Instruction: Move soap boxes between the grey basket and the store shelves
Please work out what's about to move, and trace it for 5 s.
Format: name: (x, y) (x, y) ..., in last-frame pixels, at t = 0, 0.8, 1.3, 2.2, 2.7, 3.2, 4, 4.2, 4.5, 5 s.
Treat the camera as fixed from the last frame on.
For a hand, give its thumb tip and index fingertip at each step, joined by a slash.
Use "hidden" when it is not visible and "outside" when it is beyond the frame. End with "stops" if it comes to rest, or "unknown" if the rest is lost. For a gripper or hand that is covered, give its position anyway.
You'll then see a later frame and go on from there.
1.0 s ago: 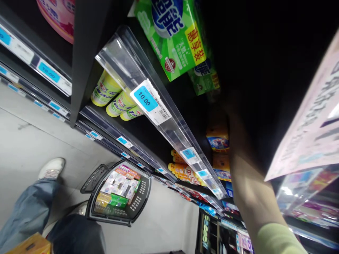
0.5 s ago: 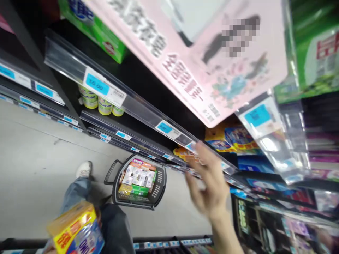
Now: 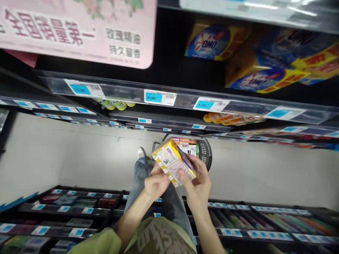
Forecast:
yellow and blue OMO soap pack: (174, 161) (180, 169) (195, 161) (203, 62) hidden hidden hidden hidden hidden hidden
white and pink Safeguard soap box: hidden hidden hidden hidden hidden hidden (189, 149) (187, 152) (182, 152) (180, 153)
right hand: (178, 170)/(187, 157) (183, 181)/(199, 172) (194, 164)/(197, 153) (286, 127)/(301, 117) (293, 132)/(304, 126) (190, 173)/(193, 169) (187, 153)/(190, 153) (189, 156)/(187, 156) (191, 150)/(192, 149) (191, 148)/(198, 145)

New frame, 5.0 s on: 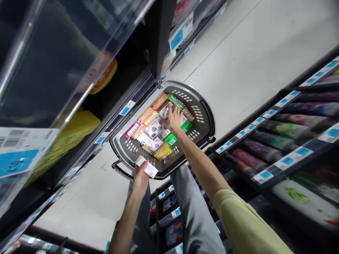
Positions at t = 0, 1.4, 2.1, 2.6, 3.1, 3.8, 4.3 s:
white and pink Safeguard soap box: (147, 167) (141, 171) (134, 177) (137, 174) (132, 179) hidden hidden
white and green Safeguard soap box: hidden hidden (152, 135) (153, 135) (167, 140) hidden hidden
left hand: (147, 161)/(144, 156) (140, 166)/(139, 159) (130, 175)/(133, 162) (134, 172)/(136, 159) (122, 173)/(142, 158) unknown
right hand: (166, 119)/(170, 104) (157, 129)/(154, 129) (157, 138)/(149, 130) (157, 140)/(150, 130) (163, 146)/(165, 133) unknown

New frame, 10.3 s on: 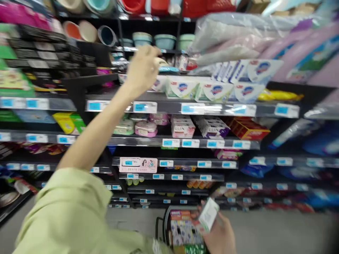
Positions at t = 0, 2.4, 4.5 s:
left hand: (162, 74)/(163, 63) (174, 208)/(177, 202) (180, 231)/(178, 222)
right hand: (215, 208)/(203, 205) (227, 243)/(231, 244) (188, 234)/(184, 228)

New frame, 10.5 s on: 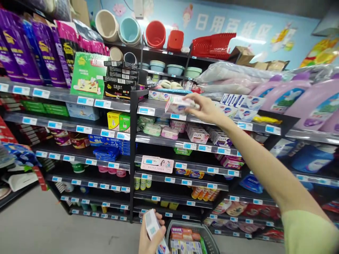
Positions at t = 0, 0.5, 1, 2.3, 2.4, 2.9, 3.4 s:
white and pink Safeguard soap box: (179, 105) (181, 101) (183, 101) (191, 102) (191, 102) hidden hidden
white and pink Safeguard soap box: (155, 231) hidden hidden (179, 137) (187, 119) (190, 99) (187, 103)
right hand: (186, 111)/(183, 103) (186, 104)/(183, 97) (190, 103)/(188, 98) (190, 142)/(185, 131) (195, 124)/(192, 113) (196, 106)/(196, 98) (193, 108)/(191, 99)

